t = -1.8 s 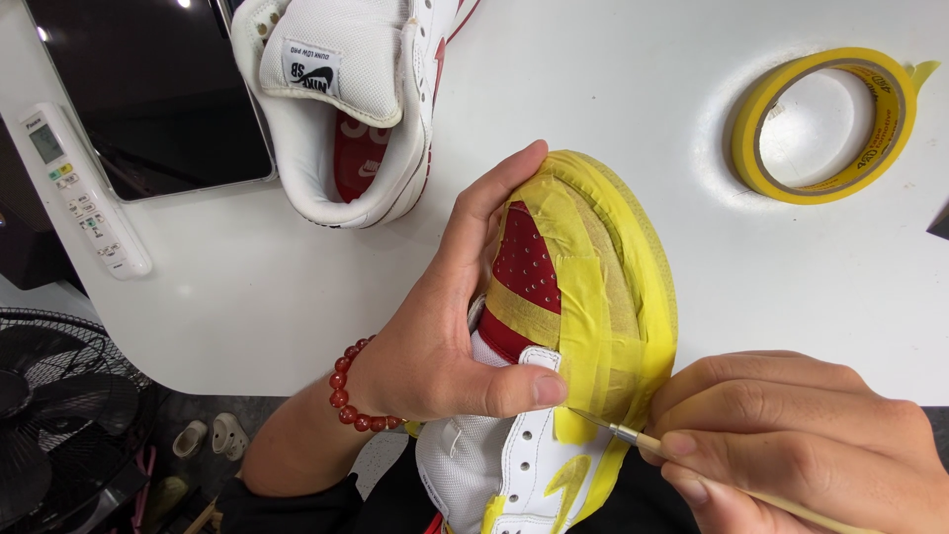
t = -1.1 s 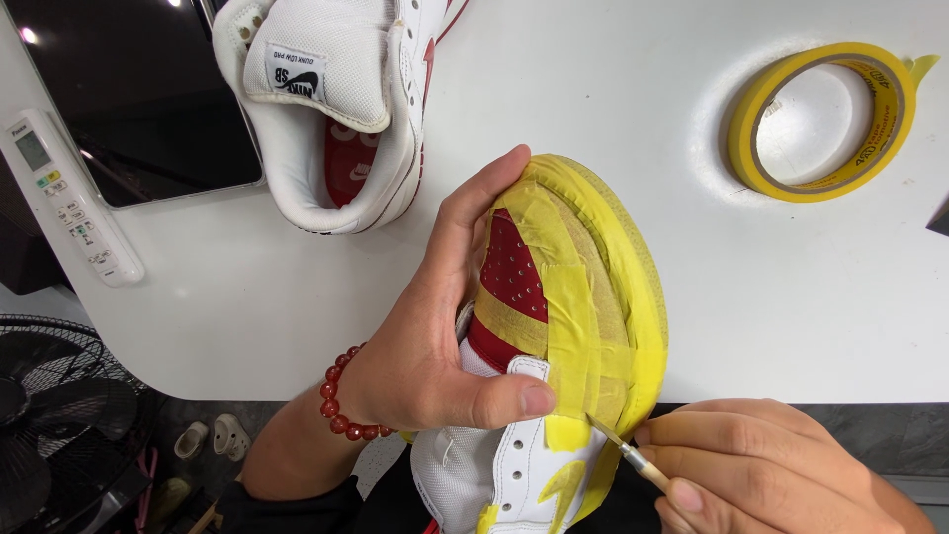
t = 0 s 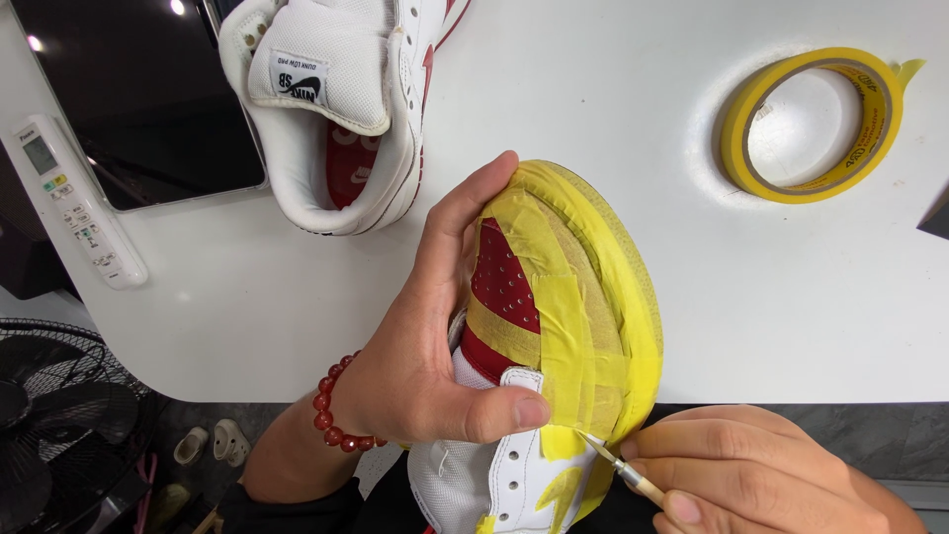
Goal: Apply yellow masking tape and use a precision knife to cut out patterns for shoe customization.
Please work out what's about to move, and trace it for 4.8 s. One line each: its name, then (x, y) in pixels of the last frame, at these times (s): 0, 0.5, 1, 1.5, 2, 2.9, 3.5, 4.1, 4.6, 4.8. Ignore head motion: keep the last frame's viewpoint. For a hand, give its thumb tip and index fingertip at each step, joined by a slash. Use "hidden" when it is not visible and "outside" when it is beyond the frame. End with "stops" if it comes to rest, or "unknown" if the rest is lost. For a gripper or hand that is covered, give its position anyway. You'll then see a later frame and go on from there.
sneaker masked with yellow tape: (531, 383) (524, 382) (518, 378) (502, 385) (492, 404) (480, 417) (473, 399) (520, 385) (542, 365) (538, 365)
precision knife with wooden handle: (663, 498) (654, 494) (684, 512) (633, 472) (626, 499) (664, 476) (793, 464) outside outside outside
thin sliver of yellow tape: hidden hidden hidden (576, 426) (571, 451) (595, 457) (658, 423) outside hidden hidden
left hand: (551, 404)/(502, 164) (547, 395)/(495, 167) (523, 374)/(473, 166) (522, 418)/(360, 221) (508, 442)/(306, 272) (523, 456)/(243, 339) (456, 426)/(216, 287) (496, 375)/(361, 208) (523, 357)/(401, 198) (527, 359)/(408, 193)
right hand: (649, 492)/(651, 466) (627, 469)/(652, 472) (668, 489)/(706, 505) (558, 450)/(619, 467) (559, 475)/(604, 505) (573, 454)/(638, 486) (686, 430)/(772, 439) outside outside outside

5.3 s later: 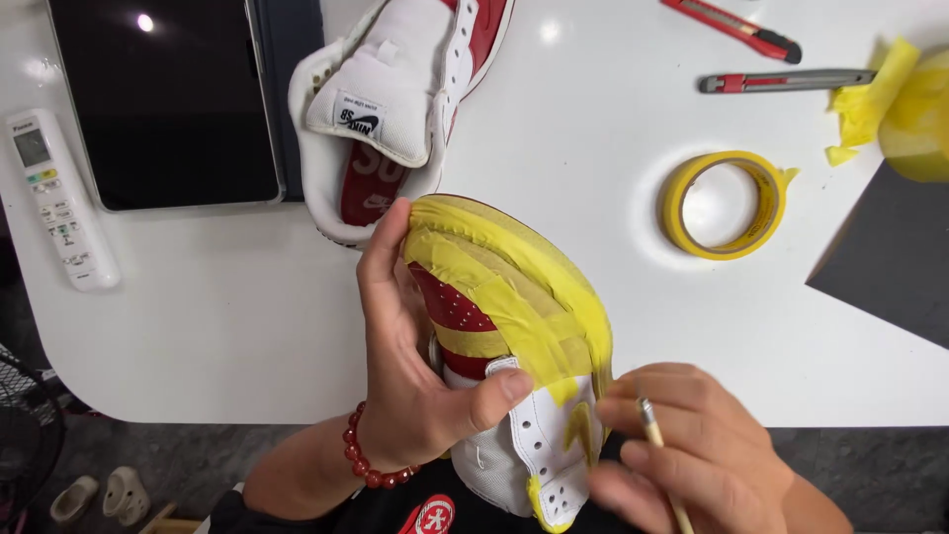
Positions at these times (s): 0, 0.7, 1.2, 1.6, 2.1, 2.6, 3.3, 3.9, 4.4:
precision knife with wooden handle: (663, 463) (647, 474) (666, 461) (687, 460) (673, 467) (671, 466) (671, 471) (707, 435) (663, 456)
left hand: (517, 372)/(408, 211) (477, 361)/(386, 199) (493, 365)/(401, 204) (491, 365)/(402, 206) (490, 361)/(401, 202) (489, 361)/(401, 204) (489, 369)/(402, 204) (502, 365)/(418, 201) (499, 351)/(448, 195)
right hand: (581, 472)/(637, 446) (629, 482)/(654, 472) (651, 480)/(656, 451) (653, 473)/(663, 446) (654, 481)/(660, 463) (654, 479)/(656, 460) (649, 481)/(654, 460) (626, 461)/(663, 451) (569, 445)/(613, 448)

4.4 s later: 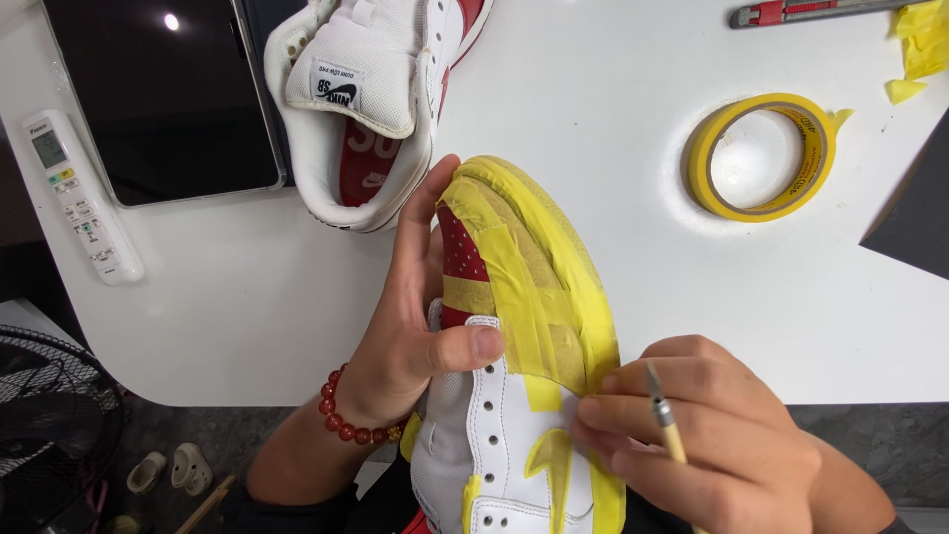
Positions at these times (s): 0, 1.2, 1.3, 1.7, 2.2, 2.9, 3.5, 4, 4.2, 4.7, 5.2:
sneaker masked with yellow tape: (516, 359) (531, 369) (529, 370) (528, 363) (529, 366) (520, 373) (485, 388) (487, 387) (484, 383) (479, 381) (472, 344)
precision knife with wooden handle: (675, 445) (614, 492) (642, 489) (602, 472) (614, 464) (688, 458) (715, 419) (703, 435) (703, 450) (678, 460) (762, 443)
small square piece of yellow tape: (543, 395) (543, 395) (543, 395) (543, 395) (543, 395) (543, 395) (591, 389) (599, 410) (598, 425) (580, 438) (620, 439)
left hand: (496, 333)/(446, 172) (530, 364)/(483, 177) (528, 366)/(480, 181) (532, 350)/(484, 178) (533, 348)/(486, 180) (521, 354)/(456, 178) (520, 443)/(205, 416) (528, 445)/(207, 418) (519, 442)/(199, 408) (522, 435)/(208, 396) (471, 379)/(194, 298)
right hand: (574, 432)/(617, 436) (604, 469)/(599, 418) (610, 458)/(608, 411) (602, 469)/(606, 446) (609, 484)/(621, 464) (602, 415)/(658, 451) (607, 387)/(690, 395) (591, 427)/(687, 455) (584, 451)/(682, 472) (578, 467)/(665, 510) (638, 457)/(722, 477)

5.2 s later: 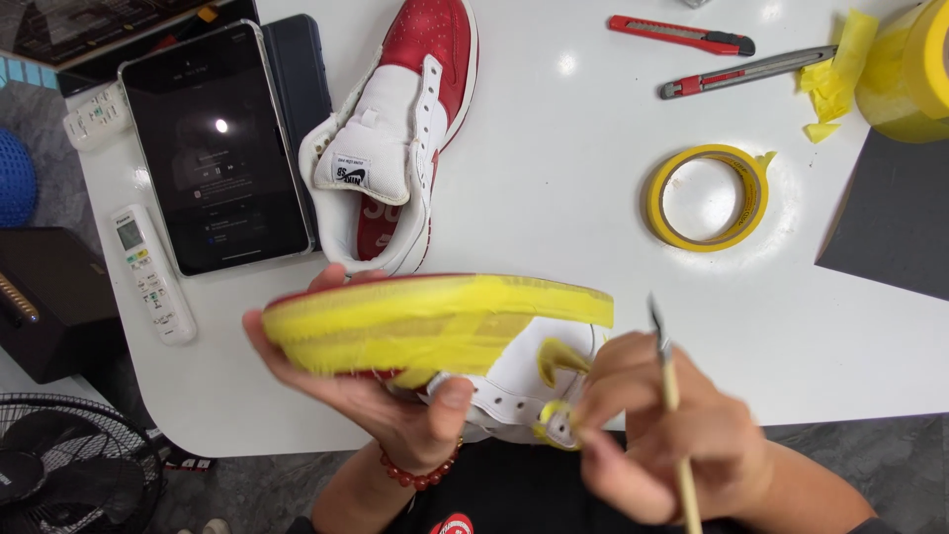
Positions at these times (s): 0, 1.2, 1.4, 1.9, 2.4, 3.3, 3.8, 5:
sneaker masked with yellow tape: (452, 353) (534, 348) (538, 348) (534, 345) (536, 344) (503, 353) (494, 360) (494, 359)
precision knife with wooden handle: (675, 415) (843, 112) (863, 88) (921, 125) (874, 115) (621, 366) (592, 357) (590, 370)
crumpled wad of yellow tape: (835, 74) (851, 44) (858, 40) (821, 83) (820, 107) (708, 111) stops
left hand: (450, 377)/(248, 326) (526, 330)/(454, 209) (524, 325)/(453, 214) (524, 330)/(455, 217) (527, 329)/(458, 220) (501, 336)/(442, 207) (490, 326)/(473, 209) (511, 347)/(466, 210)
right hand: (587, 438)/(643, 442) (833, 93)/(851, 73) (836, 95)/(861, 76) (865, 112)/(901, 116) (797, 118)/(862, 100) (548, 373)/(598, 354) (530, 375)/(549, 325) (530, 373)/(539, 329)

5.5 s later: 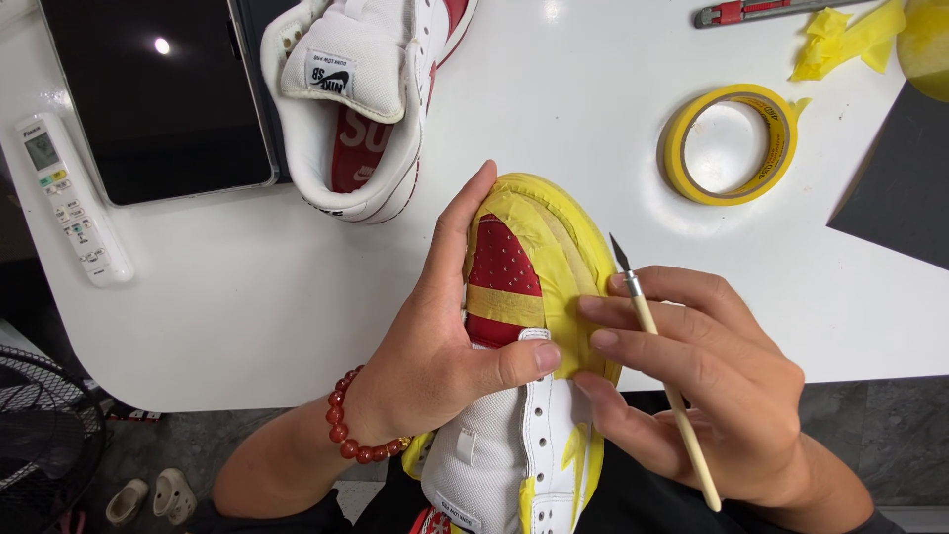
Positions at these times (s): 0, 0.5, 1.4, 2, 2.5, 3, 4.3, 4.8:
sneaker masked with yellow tape: (522, 362) (527, 363) (533, 366) (524, 372) (528, 372) (531, 374) (568, 317) (568, 317)
precision knife with wooden handle: (664, 371) (649, 394) (702, 398) (715, 431) (719, 457) (720, 468) (793, 353) (777, 321)
left hand: (550, 351)/(488, 176) (558, 352)/(492, 177) (548, 363)/(477, 181) (544, 375)/(460, 192) (547, 374)/(451, 191) (555, 381)/(451, 193) (663, 332)/(663, 301) (508, 258)/(488, 274)
right hand: (577, 373)/(609, 327) (563, 371)/(593, 335) (596, 393)/(657, 364) (769, 483)/(672, 410) (728, 460)/(684, 447) (717, 463)/(680, 453) (863, 336)/(758, 338) (816, 307)/(732, 282)

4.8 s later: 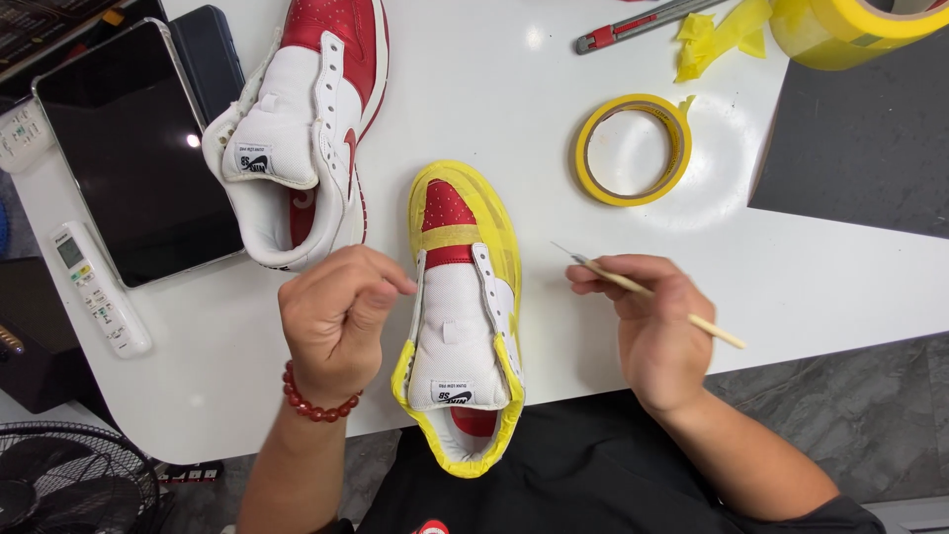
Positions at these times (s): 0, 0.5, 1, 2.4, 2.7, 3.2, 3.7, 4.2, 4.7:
sneaker masked with yellow tape: (461, 319) (455, 321) (443, 340) (411, 378) (406, 386) (404, 403) (400, 404) (402, 402) (408, 406)
precision knife with wooden handle: (649, 295) (574, 312) (572, 322) (557, 379) (548, 396) (575, 384) (555, 365) (556, 351) (560, 353)
left hand: (400, 282)/(395, 297) (429, 289)/(395, 213) (380, 325)/(392, 229) (337, 403)/(366, 277) (336, 411)/(359, 272) (341, 450)/(340, 304) (362, 452)/(319, 317) (373, 454)/(311, 329) (378, 455)/(337, 321)
right hand: (674, 278)/(610, 268) (540, 296)/(528, 272) (522, 325)/(531, 290) (489, 390)/(500, 347) (481, 399)/(489, 368) (515, 399)/(522, 356) (499, 388)/(507, 334) (495, 367)/(510, 311) (495, 361)/(518, 309)

